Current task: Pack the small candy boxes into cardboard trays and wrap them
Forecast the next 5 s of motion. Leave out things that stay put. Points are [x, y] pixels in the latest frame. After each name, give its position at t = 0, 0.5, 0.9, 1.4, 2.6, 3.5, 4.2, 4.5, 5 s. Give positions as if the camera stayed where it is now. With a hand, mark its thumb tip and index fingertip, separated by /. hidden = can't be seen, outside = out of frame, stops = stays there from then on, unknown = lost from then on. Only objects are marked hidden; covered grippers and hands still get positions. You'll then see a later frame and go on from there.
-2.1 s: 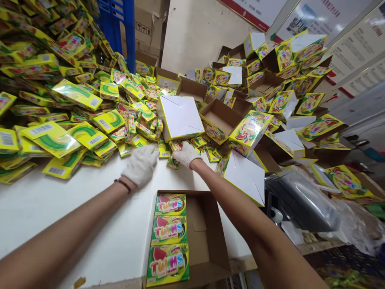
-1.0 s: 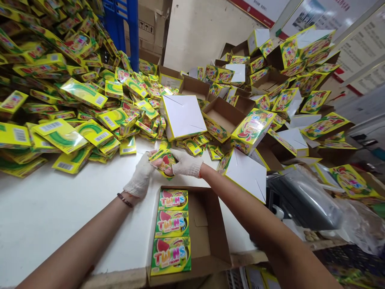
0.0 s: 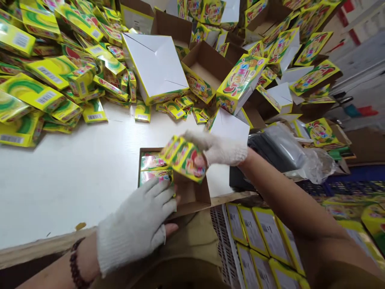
stack of yellow-green candy boxes: [169, 155] [200, 186] [192, 193] [190, 198] [198, 195] stops
stack of yellow-green candy boxes: hidden hidden hidden hidden [183, 96] [180, 176] [190, 173] stops
stack of yellow-green candy boxes: hidden hidden hidden hidden hidden [180, 108] [176, 110] [181, 114] [180, 159]
left hand: [174, 220]/[176, 204] [166, 226]/[166, 204] [166, 214]/[166, 204] [168, 219]/[169, 207] [172, 216]/[175, 211] [191, 214]/[182, 205] [210, 195]/[191, 188] [209, 191]/[187, 180] [203, 198]/[190, 178]

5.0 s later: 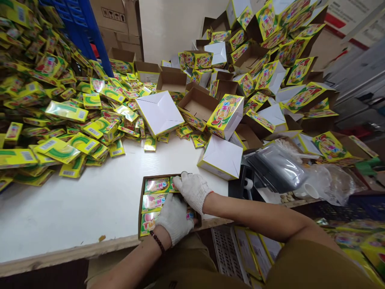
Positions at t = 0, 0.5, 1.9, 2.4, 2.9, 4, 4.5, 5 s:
open brown cardboard tray: [170, 205] [170, 205] [169, 200] [170, 202] [169, 201] [149, 207] stops
stack of yellow-green candy boxes: [176, 184] [175, 185] hidden hidden hidden [164, 186] [164, 186] hidden
small yellow-green candy box: [150, 145] [150, 145] [150, 145] [150, 145] [150, 145] [145, 150] [161, 160] [162, 188]
small bunch of yellow-green candy boxes: hidden hidden hidden hidden hidden hidden [92, 152] [106, 172]
left hand: [197, 218]/[188, 200] [195, 218]/[187, 202] [188, 193]/[189, 186] [189, 195]/[188, 189] [189, 195]/[189, 189] [108, 152]/[103, 146] [85, 159]/[91, 148] [102, 177]/[94, 165]
right hand: [181, 186]/[178, 181] [178, 187]/[176, 185] [190, 176]/[187, 176] [190, 176]/[187, 176] [189, 175]/[187, 176] [146, 151]/[140, 147] [166, 165]/[166, 152] [169, 194]/[165, 183]

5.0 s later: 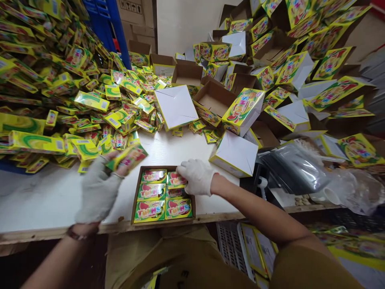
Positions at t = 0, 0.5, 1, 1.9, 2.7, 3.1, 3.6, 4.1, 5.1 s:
small yellow-green candy box: [176, 178] [175, 192] [178, 193] hidden hidden hidden hidden hidden hidden
small bunch of yellow-green candy boxes: [128, 158] [148, 171] [170, 172] [174, 179] [175, 178] [174, 180] [174, 178] stops
left hand: [125, 162]/[117, 151] [146, 173]/[137, 165] [168, 174]/[157, 161] [179, 206]/[174, 204] [178, 207]/[174, 202] [178, 208]/[174, 202] [178, 207]/[174, 203] [179, 207]/[173, 203] [108, 150]/[104, 152]
right hand: [183, 185]/[179, 174] [185, 194]/[175, 184] [175, 172]/[173, 173] [181, 183]/[177, 177] [175, 176]/[176, 173] [181, 186]/[175, 175] [181, 185]/[176, 174] [187, 192]/[177, 175] [179, 184]/[173, 179]

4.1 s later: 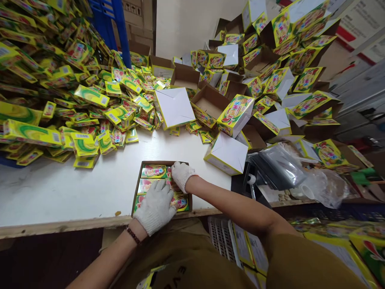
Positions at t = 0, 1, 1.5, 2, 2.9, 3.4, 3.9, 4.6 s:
small yellow-green candy box: hidden [102, 141] [171, 172] [173, 177] [177, 184] stops
small yellow-green candy box: hidden hidden hidden hidden [173, 164] [176, 171] [184, 171] [168, 172]
left hand: [177, 201]/[171, 198] [107, 146]/[103, 147] [160, 174]/[160, 170] [140, 176]/[143, 169] [163, 173]/[162, 171] [171, 195]/[170, 193] [184, 185]/[185, 174] [96, 163]/[86, 161]
right hand: [184, 188]/[174, 172] [176, 180]/[170, 176] [179, 168]/[174, 167] unknown

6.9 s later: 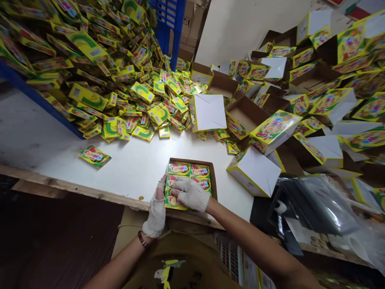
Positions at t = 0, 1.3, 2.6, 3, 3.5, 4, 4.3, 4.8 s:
small yellow-green candy box: [94, 156] [165, 151] [183, 200] [183, 203] stops
small bunch of yellow-green candy boxes: [176, 191] [182, 203] hidden hidden hidden hidden hidden hidden
small bunch of yellow-green candy boxes: hidden hidden [145, 132] [143, 129] [167, 139] [155, 144] [142, 162] [181, 149]
small yellow-green candy box: hidden hidden hidden hidden [127, 122] [129, 139] [140, 162] hidden
right hand: [172, 191]/[177, 198] [166, 150]/[168, 151] [184, 176]/[183, 181] [180, 176]/[181, 180] [164, 136]/[164, 137] [151, 143]/[152, 141] [147, 162]/[143, 158] [181, 151]/[175, 143]

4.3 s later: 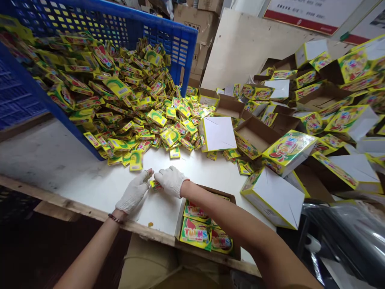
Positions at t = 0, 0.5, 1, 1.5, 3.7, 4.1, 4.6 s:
small bunch of yellow-green candy boxes: [155, 184] [195, 173] [202, 191] [228, 179] [188, 161] [192, 153] [179, 162]
left hand: [152, 180]/[154, 169] [179, 194]/[182, 191] [200, 216]/[201, 214] [210, 202]/[208, 199] [175, 157]/[179, 158] [174, 143]/[173, 141] [173, 160]/[172, 155]
right hand: [159, 184]/[155, 178] [194, 173]/[187, 164] [200, 183]/[199, 186] [227, 170]/[225, 176] unknown

